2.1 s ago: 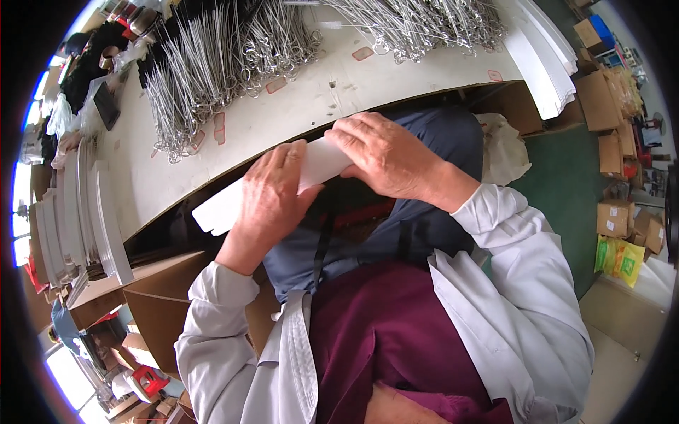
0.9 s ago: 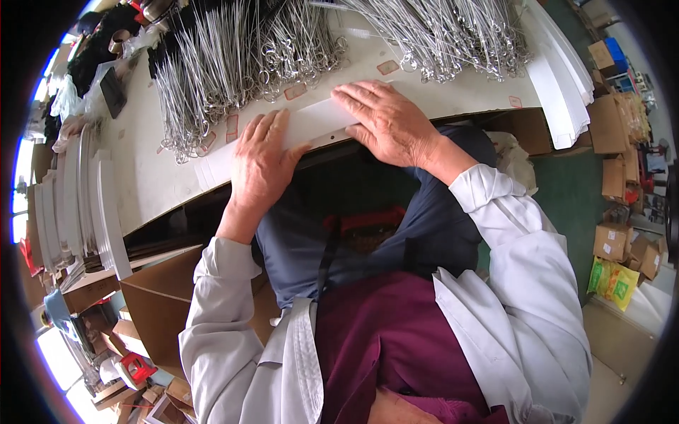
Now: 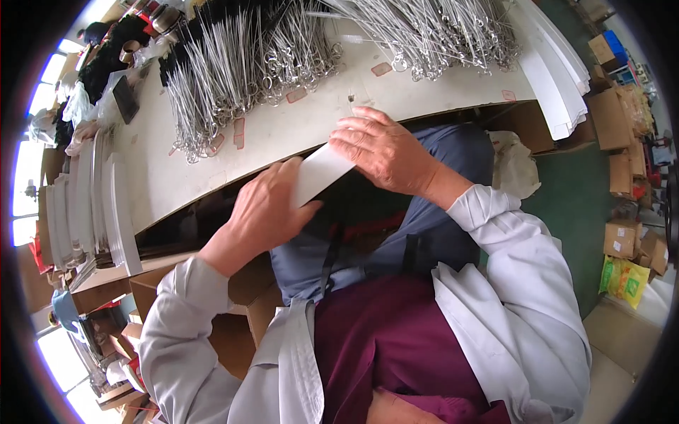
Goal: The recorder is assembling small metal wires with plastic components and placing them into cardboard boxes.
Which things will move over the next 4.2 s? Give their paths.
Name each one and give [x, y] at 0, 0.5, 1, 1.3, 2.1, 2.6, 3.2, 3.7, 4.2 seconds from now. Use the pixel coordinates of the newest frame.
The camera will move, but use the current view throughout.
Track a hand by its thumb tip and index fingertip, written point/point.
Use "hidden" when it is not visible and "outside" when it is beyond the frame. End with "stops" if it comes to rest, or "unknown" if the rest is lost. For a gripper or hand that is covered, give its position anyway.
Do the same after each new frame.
long white cardboard box: [303, 184] [318, 197] [328, 214] [339, 216] [342, 220] [346, 223] [343, 225] [337, 225] [279, 216]
left hand: [307, 200]/[295, 168] [339, 205]/[314, 179] [358, 222]/[332, 175] [356, 221]/[344, 181] [357, 220]/[335, 187] [361, 220]/[338, 197] [361, 225]/[338, 200] [356, 225]/[335, 201] [286, 238]/[266, 222]
right hand: [354, 159]/[336, 140] [357, 172]/[364, 140] [346, 202]/[353, 208] [350, 203]/[354, 203] [349, 198]/[349, 198] [347, 201]/[351, 202] [351, 207]/[349, 204] [342, 225]/[339, 201] [345, 169]/[342, 160]

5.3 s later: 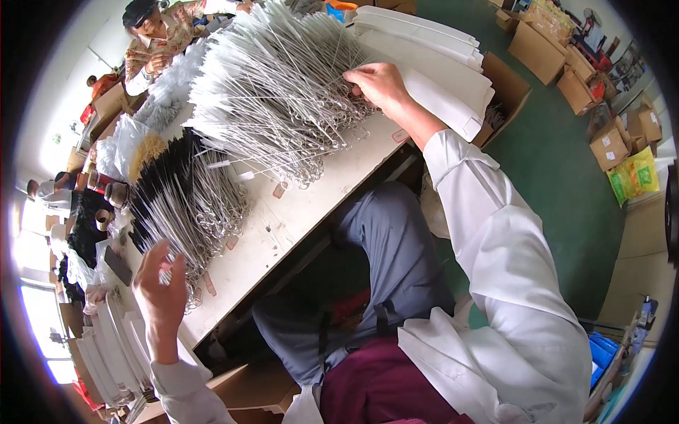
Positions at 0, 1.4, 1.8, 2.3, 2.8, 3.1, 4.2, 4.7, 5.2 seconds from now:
bunch of white-bristled wire brushes: hidden [291, 92] [249, 101] [277, 184] [298, 210] [303, 227] [284, 211] [275, 217] [274, 226]
left hand: [174, 262]/[162, 244] [286, 79]/[296, 85] [197, 84]/[219, 81] [274, 249]/[299, 251] [273, 289]/[287, 281] [257, 294]/[271, 291] [292, 291]/[303, 292] [299, 297]/[291, 281] [292, 308]/[294, 293]
right hand: [343, 76]/[345, 84] [303, 65]/[294, 69] [290, 82]/[289, 87] [260, 168]/[245, 183] [286, 173]/[282, 195] [309, 180]/[299, 202] [275, 176]/[260, 199] [270, 173]/[244, 200] [270, 176]/[247, 204]

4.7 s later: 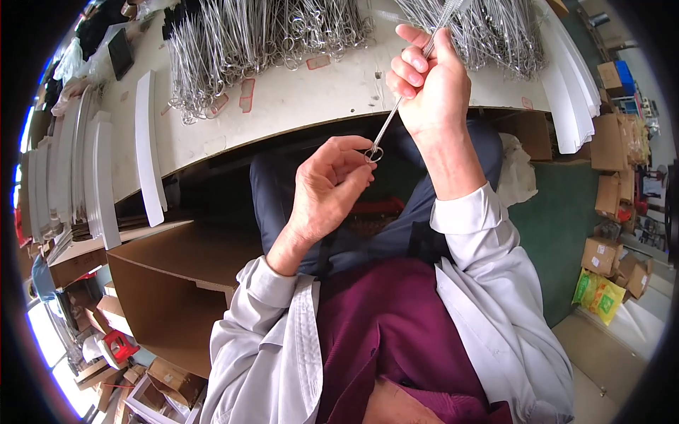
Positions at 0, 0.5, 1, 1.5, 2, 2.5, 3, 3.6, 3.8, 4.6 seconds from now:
bunch of white-bristled wire brushes: [419, 69] [416, 76] [417, 77] [399, 80] [420, 58] [399, 48] [361, 61] [234, 50] [222, 43] [177, 77]
black-bristled wire brush: hidden hidden hidden hidden hidden hidden hidden [158, 13] [134, 27] [170, 114]
left hand: [366, 167]/[368, 145] [359, 176]/[368, 160] [337, 170]/[362, 166] [356, 168]/[354, 189] [370, 172]/[364, 143] [283, 138]/[282, 134] [198, 107]/[195, 110] [131, 53]/[139, 56] [96, 65]/[105, 66] [59, 84]/[83, 73]
right hand: [446, 32]/[396, 29] [445, 35]/[399, 35] [446, 38]/[406, 32] [423, 45]/[374, 54] [439, 44]/[389, 56] [404, 52]/[363, 72] [365, 69]/[338, 93] [230, 29]/[219, 53] [217, 30]/[208, 48] [189, 75]/[197, 115]

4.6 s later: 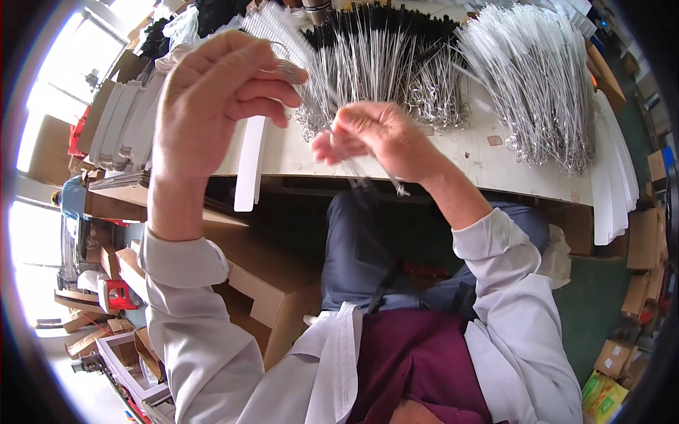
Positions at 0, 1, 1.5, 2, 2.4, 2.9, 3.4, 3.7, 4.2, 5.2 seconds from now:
long white cardboard box: [251, 148] [251, 148] [251, 142] [247, 130] [264, 135] [323, 162] [338, 174] [351, 185] [386, 243] [397, 254]
bunch of white-bristled wire brushes: [331, 104] [401, 186] [429, 193] [392, 227] [384, 231] [391, 223] [414, 215] [421, 221] [433, 231] [437, 229]
left hand: [245, 47]/[268, 55] [343, 127]/[345, 123] [270, 177]/[237, 165] [268, 157]/[278, 146] [297, 146]/[303, 130] [359, 177]/[366, 173] [361, 175]/[379, 176] [403, 212]/[413, 211] [390, 252]/[397, 219] [399, 262]/[396, 231]
right hand: [343, 108]/[337, 141] [410, 201]/[397, 217] [436, 202]/[428, 221] [410, 235]/[407, 253] [407, 247]/[406, 267] [398, 231]/[399, 247] [422, 216]/[420, 222] [416, 198]/[414, 206] [434, 209]/[434, 217] [448, 220]/[453, 221]

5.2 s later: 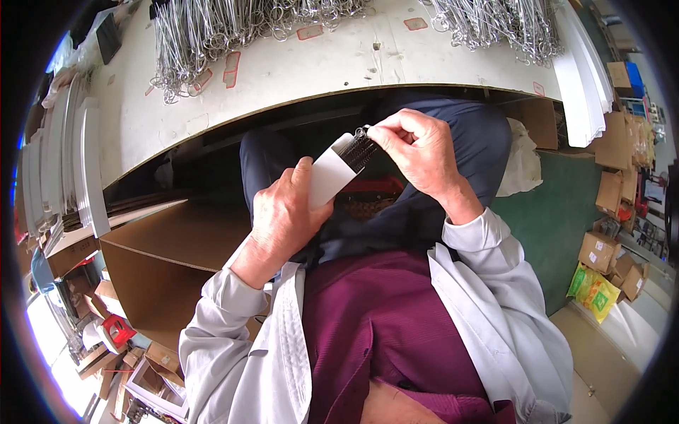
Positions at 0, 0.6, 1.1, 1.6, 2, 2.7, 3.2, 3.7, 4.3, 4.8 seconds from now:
long white cardboard box: [313, 193] [317, 195] [320, 198] [321, 200] [323, 202] [326, 199] [335, 197] [336, 199] stops
left hand: [326, 197]/[310, 161] [333, 201]/[319, 166] [338, 204]/[318, 170] [339, 205]/[319, 172] [337, 207]/[319, 174] [344, 208]/[325, 162] [357, 200]/[340, 159] [354, 202]/[332, 167] [361, 205]/[330, 174] [353, 205]/[331, 176]
right hand: [370, 134]/[377, 133] [353, 150]/[363, 136] [350, 159]/[353, 153] [347, 165]/[347, 158] [349, 171]/[347, 161] [364, 170]/[346, 169] [357, 179]/[354, 158] [345, 181]/[347, 186] [346, 175]/[350, 180] [346, 188]/[348, 185]

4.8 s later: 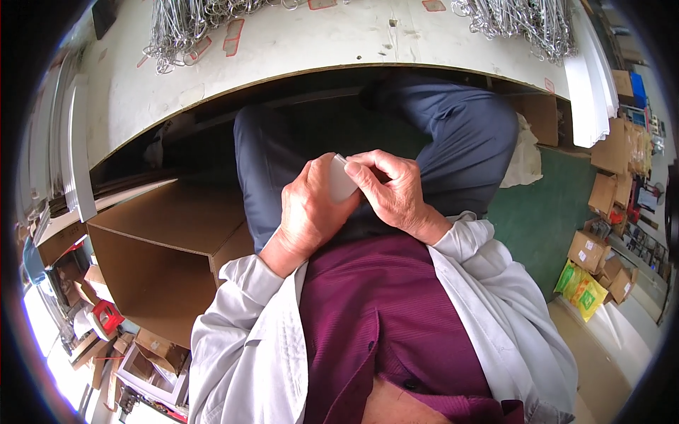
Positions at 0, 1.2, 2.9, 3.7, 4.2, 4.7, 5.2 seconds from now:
long white cardboard box: [339, 183] [139, 124] [125, 84] [75, 146] [77, 150] hidden hidden
left hand: [354, 186]/[333, 155] [151, 120]/[132, 120] [136, 106]/[115, 119] [82, 167]/[63, 177] [92, 178]/[89, 204] [106, 191]/[106, 189] [179, 132]/[164, 121]
right hand: [349, 167]/[350, 165] [380, 116]/[368, 134] [529, 101]/[520, 96] [510, 98]/[502, 96] [514, 102]/[509, 99] [555, 129]/[569, 128] [563, 119]/[590, 114]

